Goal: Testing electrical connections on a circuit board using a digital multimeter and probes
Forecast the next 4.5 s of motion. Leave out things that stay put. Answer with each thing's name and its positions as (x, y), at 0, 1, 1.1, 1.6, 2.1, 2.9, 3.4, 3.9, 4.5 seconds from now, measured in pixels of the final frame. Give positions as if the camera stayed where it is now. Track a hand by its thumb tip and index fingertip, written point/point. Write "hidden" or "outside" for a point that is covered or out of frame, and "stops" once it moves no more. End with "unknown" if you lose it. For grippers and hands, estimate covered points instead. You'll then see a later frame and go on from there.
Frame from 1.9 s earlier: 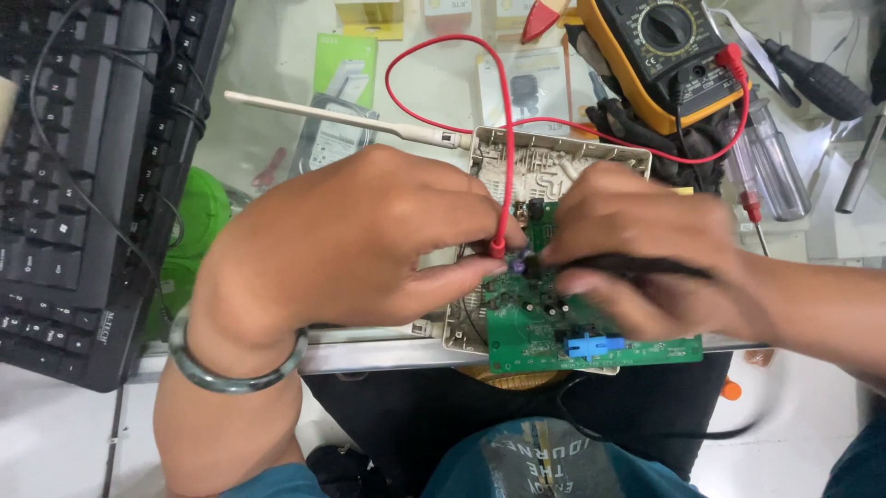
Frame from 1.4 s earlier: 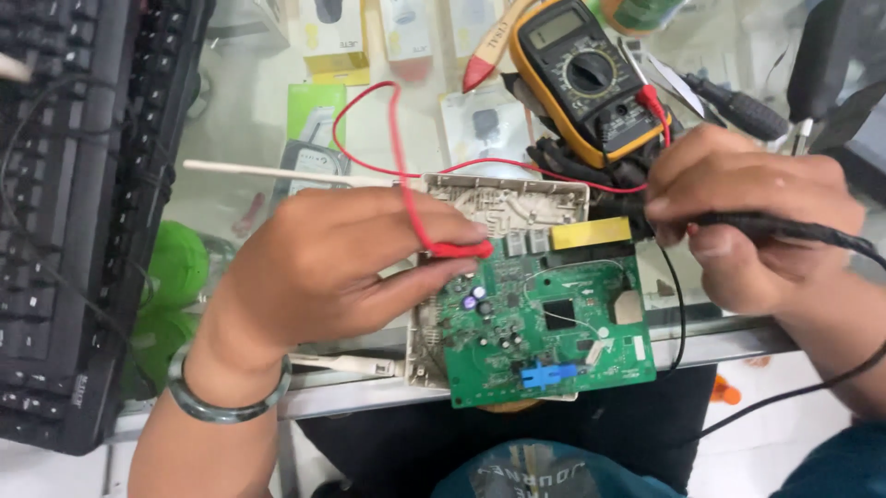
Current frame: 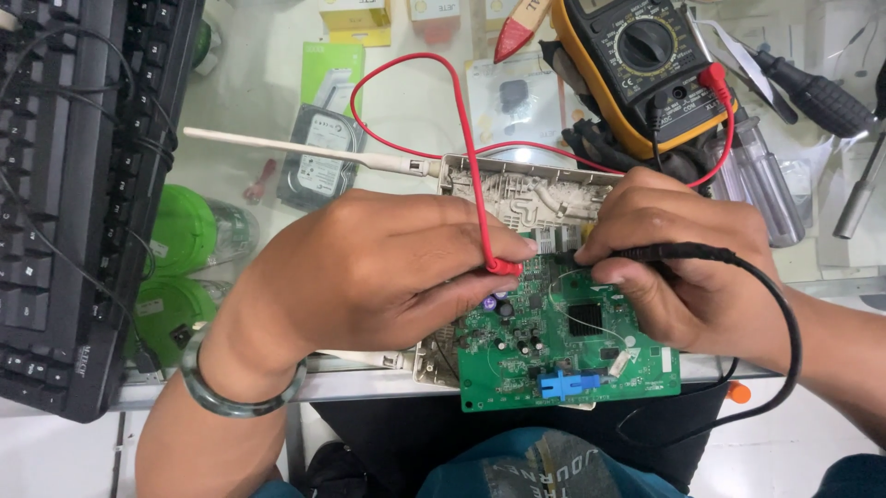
red multimeter probe: (504, 267) (512, 262) (511, 260) (521, 271) (518, 265) (516, 263) (513, 264) (521, 253) (519, 252)
black multimeter probe: (634, 253) (618, 268) (618, 268) (602, 268) (572, 250) (578, 243) (579, 265) (597, 260) (607, 255)
left hand: (495, 284)/(517, 257) (508, 275)/(529, 252) (510, 275)/(526, 256) (515, 284)/(529, 265) (515, 282)/(536, 256) (514, 282)/(537, 254) (529, 299)/(517, 255) (532, 285)/(524, 248) (531, 283)/(534, 247)
right hand: (600, 273)/(590, 257) (588, 286)/(573, 269) (587, 284)/(573, 267) (567, 291)/(564, 261) (546, 275)/(547, 260) (565, 263)/(552, 221) (546, 284)/(553, 255) (567, 280)/(559, 243) (564, 285)/(561, 248)

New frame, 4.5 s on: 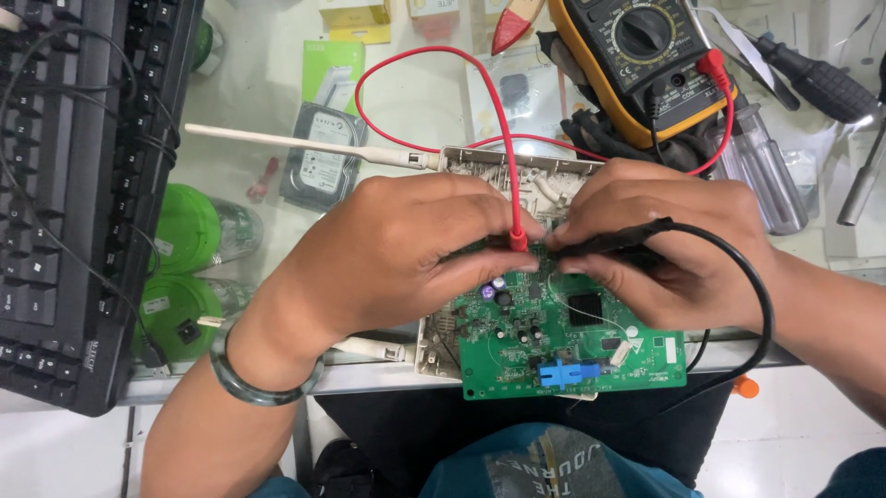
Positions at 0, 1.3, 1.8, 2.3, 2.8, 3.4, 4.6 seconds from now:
red multimeter probe: (518, 239) (516, 233) (514, 221) (515, 234) (517, 239) (523, 252) (524, 245)
black multimeter probe: (606, 241) (596, 249) (583, 237) (613, 225) (612, 247) stops
left hand: (530, 270)/(533, 233) (517, 246)/(530, 232) (514, 242)/(513, 232) (517, 253)/(528, 239) (524, 259)/(543, 233) (522, 261)/(545, 247) (511, 248)/(526, 245)
right hand: (564, 271)/(560, 235) (559, 274)/(558, 244) (550, 273)/(548, 251) (570, 263)/(566, 241) stops

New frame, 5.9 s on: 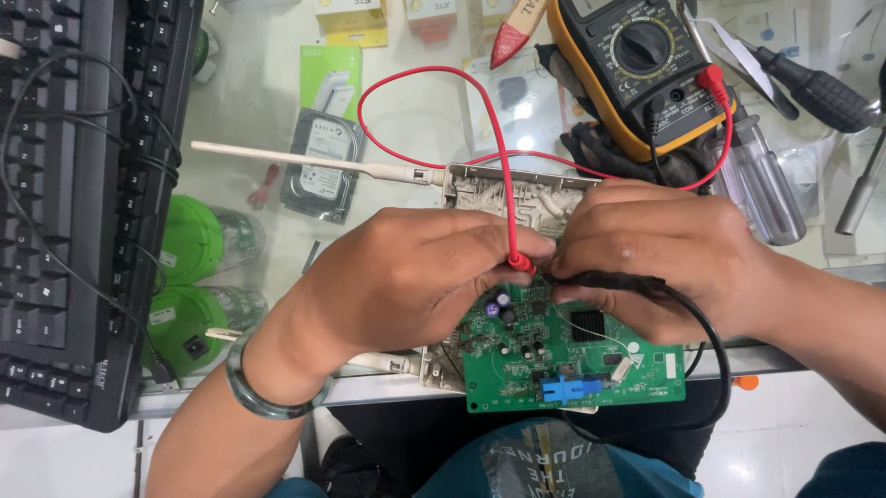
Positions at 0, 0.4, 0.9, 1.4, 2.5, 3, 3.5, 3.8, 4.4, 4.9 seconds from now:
black multimeter probe: (602, 279) (599, 283) (606, 263) (606, 273) (619, 246) (611, 247) (611, 256) (622, 248) (641, 226) (621, 248)
left hand: (512, 263)/(520, 263) (514, 263)/(533, 260) (513, 262)/(536, 240) (505, 259)/(545, 243) (502, 262)/(549, 250) (507, 265)/(551, 250) (510, 264)/(553, 252) (507, 264)/(549, 252) stops
right hand: (552, 294)/(555, 274) (554, 291)/(554, 273) (553, 294)/(555, 261) (548, 293)/(553, 259) (576, 266)/(573, 247) (570, 267)/(567, 252) (569, 271)/(567, 256) (578, 271)/(569, 252) (594, 255)/(583, 236) (577, 266)/(571, 247)

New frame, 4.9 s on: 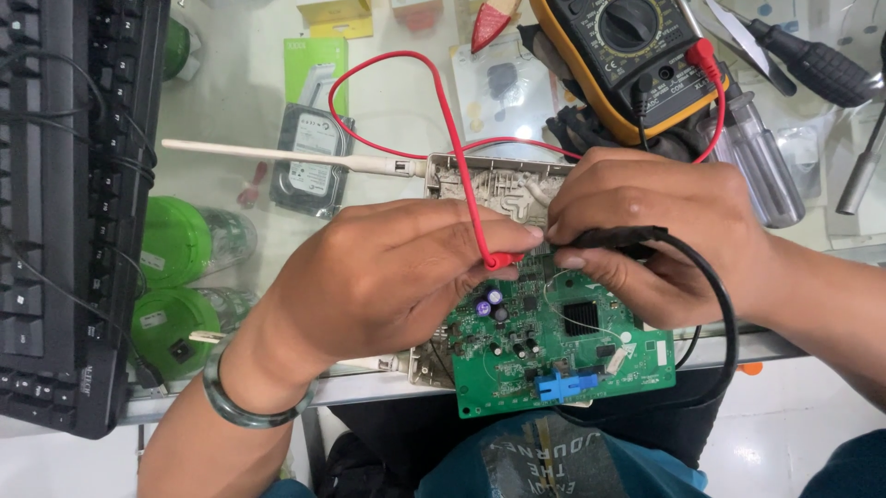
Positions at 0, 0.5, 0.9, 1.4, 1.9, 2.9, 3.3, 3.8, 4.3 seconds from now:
red multimeter probe: (501, 259) (505, 266) (505, 265) (498, 264) (498, 267) (462, 227) (452, 228) stops
black multimeter probe: (609, 238) (599, 253) (598, 254) (605, 234) (615, 232) (540, 231) (527, 246) (530, 248) (527, 255)
left hand: (483, 252)/(527, 241) (479, 247)/(537, 245) (473, 247)/(538, 245) (475, 248)/(533, 249) (472, 248)/(533, 253) (444, 243)/(444, 243) (439, 241)/(425, 252) stops
right hand: (564, 258)/(557, 238) (557, 264)/(555, 244) (557, 264)/(556, 244) (559, 261)/(561, 238) (562, 260)/(559, 236) (480, 263)/(483, 239) (480, 268)/(479, 249) stops

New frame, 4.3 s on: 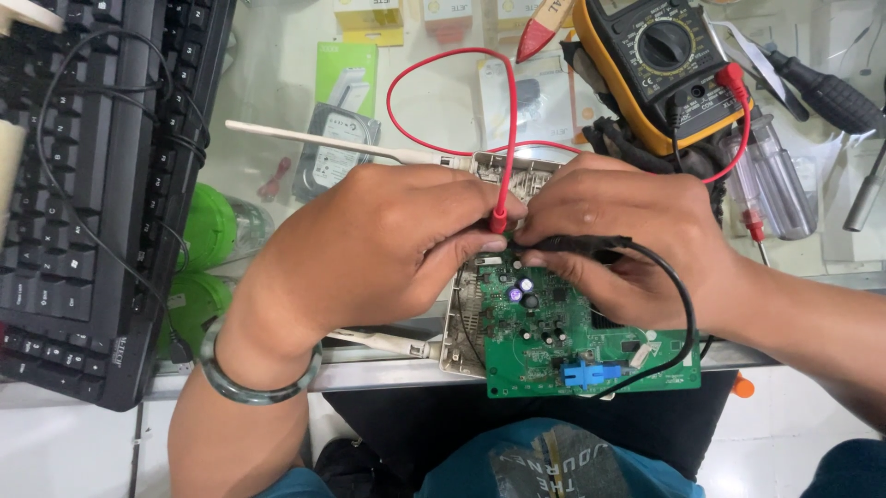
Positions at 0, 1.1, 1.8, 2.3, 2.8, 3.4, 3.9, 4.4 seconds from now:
red multimeter probe: (498, 221) (499, 221) (505, 222) (527, 229) (555, 252) (574, 271) (573, 278) (571, 259)
black multimeter probe: (570, 243) (569, 247) (683, 205) (682, 238) (676, 249) (676, 253) (664, 263) (743, 233)
left hand: (487, 232)/(476, 238) (490, 230)/(486, 231) (506, 239)/(505, 228) (532, 263)/(528, 232) (556, 276)/(565, 251) (556, 285)/(586, 260) (551, 287)/(591, 264) (560, 282)/(581, 254)
right hand: (525, 255)/(521, 240) (530, 255)/(521, 244) (649, 221)/(654, 199) (650, 255)/(622, 247) (635, 270)/(618, 268) (637, 279)/(632, 280) (626, 285)/(621, 279) (673, 265)/(683, 275)

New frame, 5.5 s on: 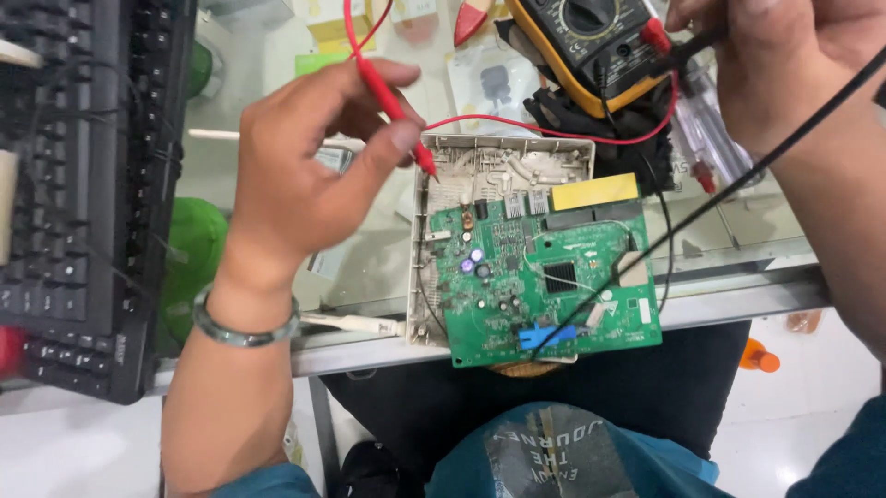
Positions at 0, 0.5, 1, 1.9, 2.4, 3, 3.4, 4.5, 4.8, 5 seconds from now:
red multimeter probe: (395, 111) (356, 53) (302, 4) outside stops
black multimeter probe: hidden hidden outside hidden hidden (780, 24) (780, 24) (727, 17) (690, 23) outside
green circuit board: (543, 281) (543, 281) (543, 281) (544, 275) (454, 224) (270, 306) (294, 311) (272, 353) (217, 351) (179, 226)
white router casing with antennas: (500, 242) (500, 242) (500, 242) (500, 242) (500, 242) (473, 244) (472, 252) (424, 317) (408, 313) (402, 275)
left hand: (409, 123)/(410, 87) (346, 69)/(329, 5) (345, 73)/outside (510, 366)/(571, 199) (457, 363)/(400, 63) (288, 359)/(247, 290) (230, 396)/(290, 373) (308, 423)/(276, 426) (263, 437)/(234, 438) (213, 340)/(171, 297)

